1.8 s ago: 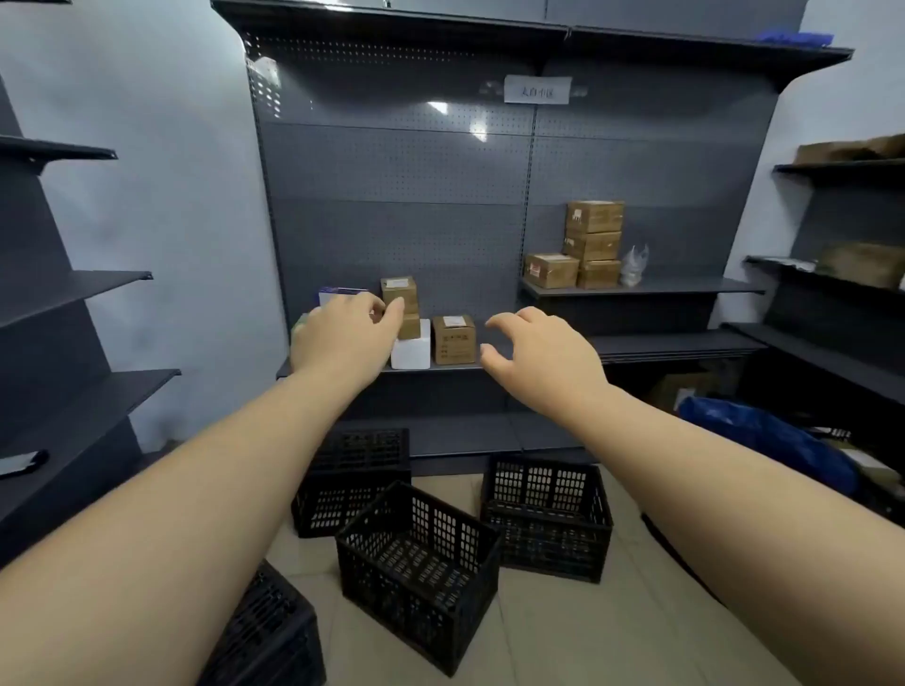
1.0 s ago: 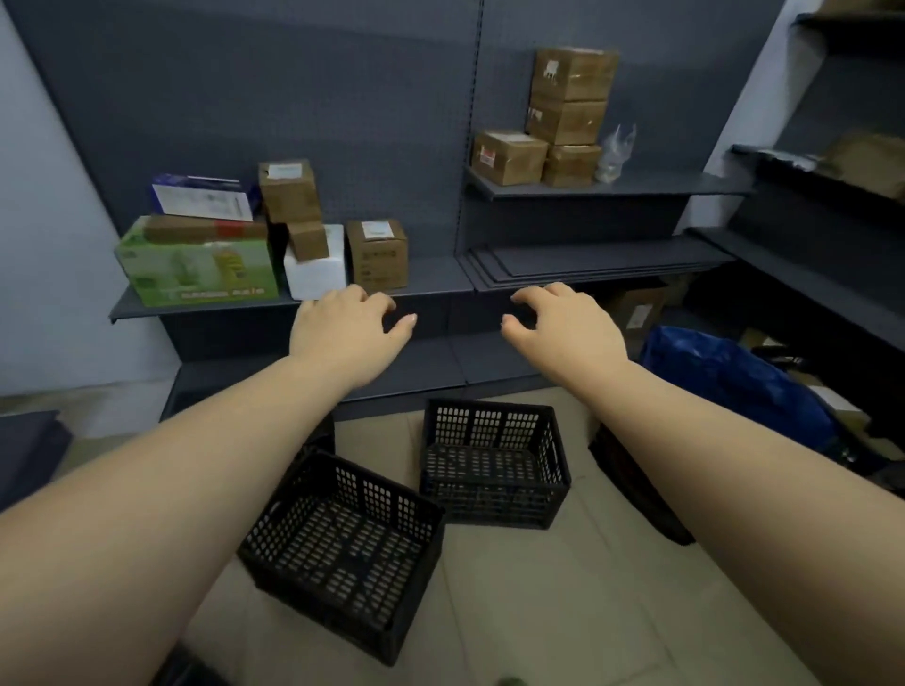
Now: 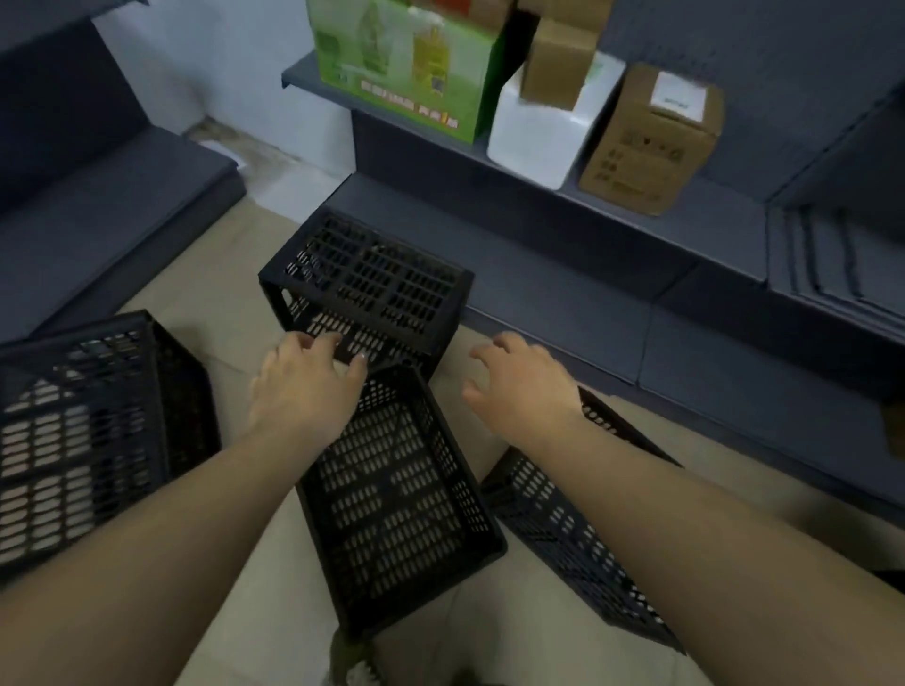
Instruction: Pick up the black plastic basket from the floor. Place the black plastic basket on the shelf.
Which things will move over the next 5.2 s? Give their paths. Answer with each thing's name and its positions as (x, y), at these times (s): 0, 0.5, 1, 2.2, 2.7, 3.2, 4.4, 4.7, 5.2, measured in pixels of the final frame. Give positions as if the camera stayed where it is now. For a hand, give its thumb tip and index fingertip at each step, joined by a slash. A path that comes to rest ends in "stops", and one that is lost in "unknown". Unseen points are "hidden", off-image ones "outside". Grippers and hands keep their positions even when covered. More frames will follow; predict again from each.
black plastic basket: (396, 495) (396, 495) (390, 493) (431, 493) (621, 500) (711, 488) (693, 492) (700, 495) (710, 507)
left hand: (361, 347)/(336, 329) (340, 449)/(316, 434) (345, 490)/(322, 474) (361, 497)/(292, 467) (584, 498)/(525, 452) (693, 512)/(637, 491) (681, 531)/(633, 528) (680, 532)/(635, 530) (692, 552)/(643, 547)
right hand: (462, 372)/(470, 342) (417, 426)/(418, 406) (426, 453)/(428, 421) (544, 440)/(531, 398) (770, 465)/(762, 410) (807, 418)/(787, 372) (734, 409)/(715, 368) (736, 409)/(716, 370) (742, 423)/(724, 381)

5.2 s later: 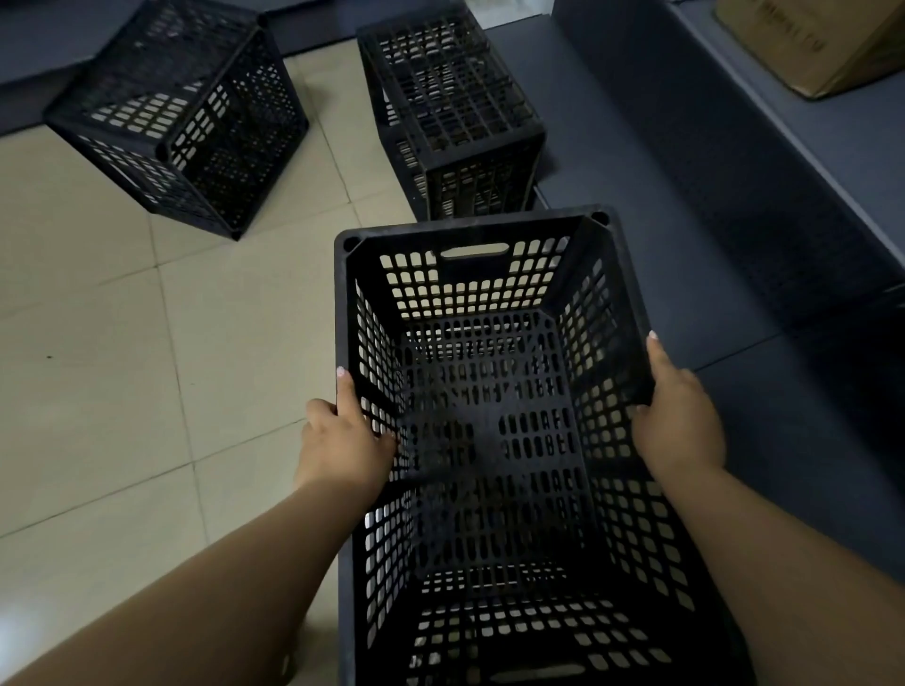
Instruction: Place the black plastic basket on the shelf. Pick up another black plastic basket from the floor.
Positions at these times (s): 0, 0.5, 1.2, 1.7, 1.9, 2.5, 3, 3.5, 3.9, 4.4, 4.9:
black plastic basket: (492, 446) (388, 327) stops
black plastic basket: (181, 116) (181, 116) (181, 116) (181, 116) (181, 116) (181, 116) (181, 116) (199, 97) (206, 110) (223, 118) (282, 146)
left hand: (388, 426)/(335, 363) (363, 363)/(325, 316) (152, 158)/(145, 99) (6, 35)/outside outside outside outside (50, 23)/(57, 25) (63, 29)/(71, 31) (90, 2)/(102, 5) (195, 63)/(199, 49)
right hand: (641, 407)/(658, 328) (560, 364)/(572, 315) (296, 210)/(333, 185) (154, 37)/(185, 21) outside outside outside (95, 50)/(131, 34) (113, 67)/(136, 38) (173, 53)/(184, 5) (290, 115)/(307, 72)

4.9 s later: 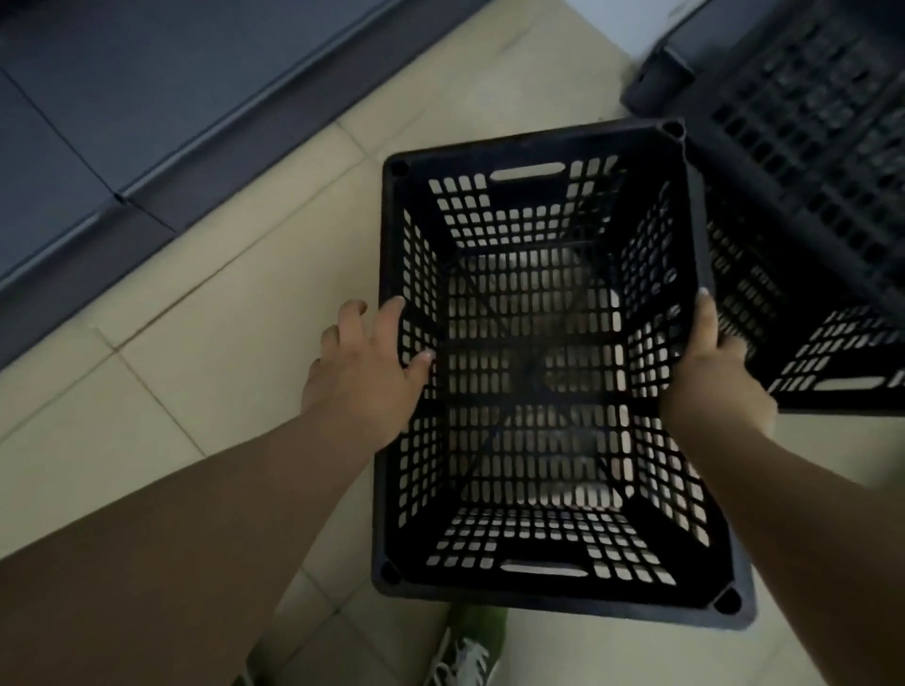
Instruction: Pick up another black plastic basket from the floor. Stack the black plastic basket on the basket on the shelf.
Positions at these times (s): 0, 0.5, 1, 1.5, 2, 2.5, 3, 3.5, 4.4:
black plastic basket: (544, 375) (550, 394) (568, 413) (788, 516) hidden hidden hidden hidden hidden
left hand: (427, 341)/(392, 286) (482, 342)/(440, 292) (478, 367)/(439, 287) (554, 234)/outside unknown
right hand: (711, 397)/(720, 288) (701, 415)/(736, 334) (722, 427)/(772, 336) outside unknown

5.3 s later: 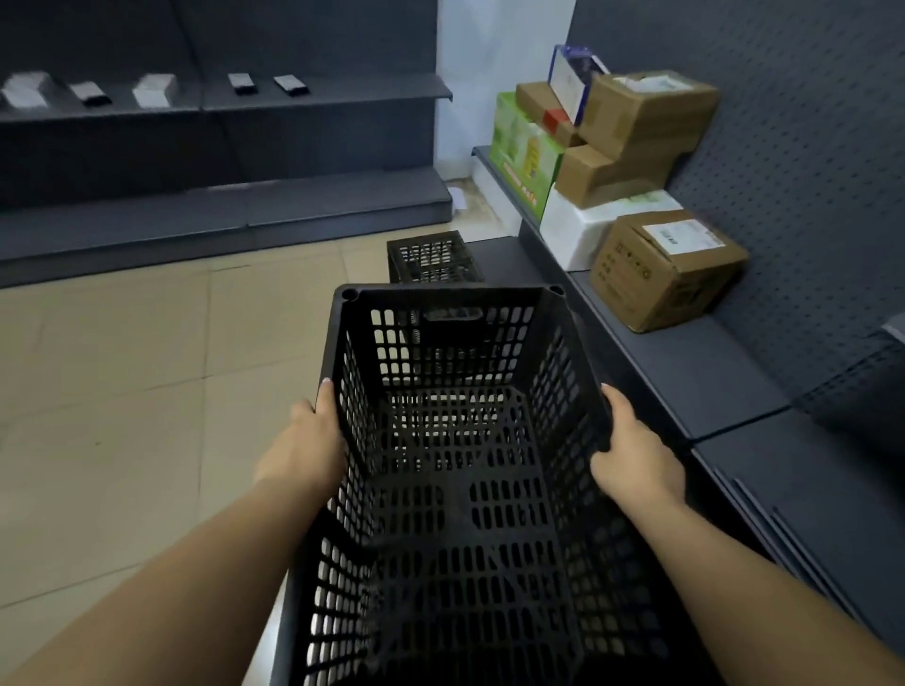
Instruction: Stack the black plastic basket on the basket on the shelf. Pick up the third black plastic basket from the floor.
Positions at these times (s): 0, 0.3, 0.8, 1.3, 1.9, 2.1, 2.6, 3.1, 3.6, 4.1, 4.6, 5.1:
black plastic basket: (455, 495) (453, 486) (457, 485) (456, 463) (462, 438) (470, 422) (496, 415) stops
left hand: (326, 429)/(322, 373) (322, 408)/(325, 351) (345, 408)/(331, 355) (321, 526)/(310, 453) (331, 499)/(322, 417) (363, 467)/(342, 394) (371, 340)/(354, 301) (195, 138)/(199, 108) (223, 45)/(230, 31) (310, 57)/(319, 48) (392, 146)/(405, 141) (407, 263)/(427, 254)
right hand: (600, 449)/(609, 380) (592, 439)/(604, 374) (590, 434)/(606, 370) (611, 527)/(639, 452) (618, 485)/(628, 408) (614, 428)/(627, 364) (527, 334)/(543, 293) (311, 147)/(336, 129) (333, 69)/(357, 66) (375, 99)/(402, 99) (409, 189)/(437, 194) (407, 275)/(433, 275)

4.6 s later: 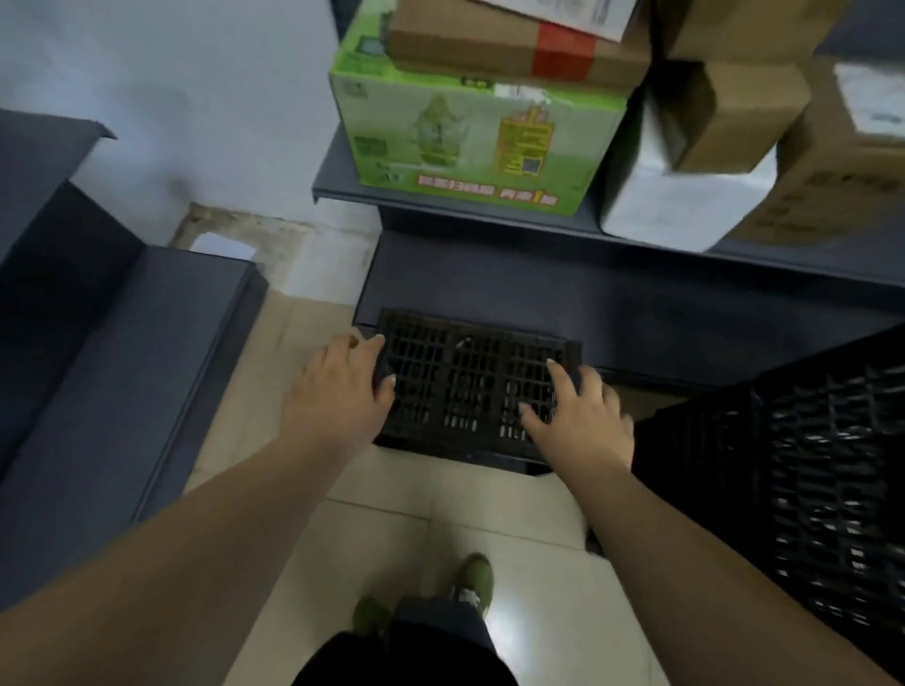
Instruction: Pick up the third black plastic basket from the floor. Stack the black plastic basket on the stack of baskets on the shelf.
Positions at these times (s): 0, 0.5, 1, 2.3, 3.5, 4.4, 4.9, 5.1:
black plastic basket: (474, 393) (474, 393) (462, 387) (421, 535) (455, 517) outside hidden hidden
left hand: (389, 373)/(374, 332) (445, 425)/(440, 386) (437, 440)/(441, 396) (371, 457)/(354, 459) (428, 479)/(414, 430) (391, 431)/(377, 251) unknown
right hand: (523, 401)/(555, 355) (471, 438)/(492, 400) (483, 457)/(484, 415) (457, 524)/(474, 497) (526, 564)/(543, 518) outside unknown

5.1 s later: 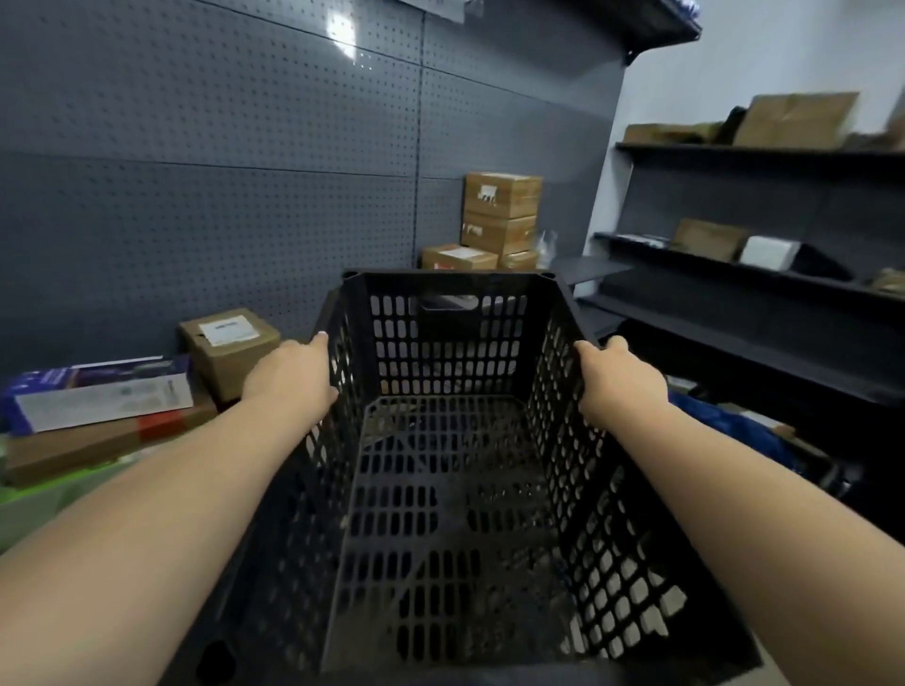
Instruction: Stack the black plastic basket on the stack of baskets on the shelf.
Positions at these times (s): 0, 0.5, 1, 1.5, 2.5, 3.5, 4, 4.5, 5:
black plastic basket: (452, 488) (470, 401) (517, 386) (516, 383) (555, 357) (603, 318) (594, 326) (605, 304) (628, 339)
left hand: (333, 386)/(322, 331) (410, 311)/(405, 274) (445, 314)/(432, 290) (444, 316)/(425, 307) (546, 289)/(498, 300) (618, 298)/(604, 327) (609, 333)/(611, 332) (600, 317)/(604, 309) (607, 344)/(587, 330)
right hand: (597, 398)/(583, 349) (587, 350)/(594, 320) (608, 329)/(603, 310) (579, 313)/(566, 291) (573, 273)/(546, 285) (592, 288)/(558, 299) (577, 309)/(559, 296) (609, 296)/(598, 278) (644, 324)/(633, 303)

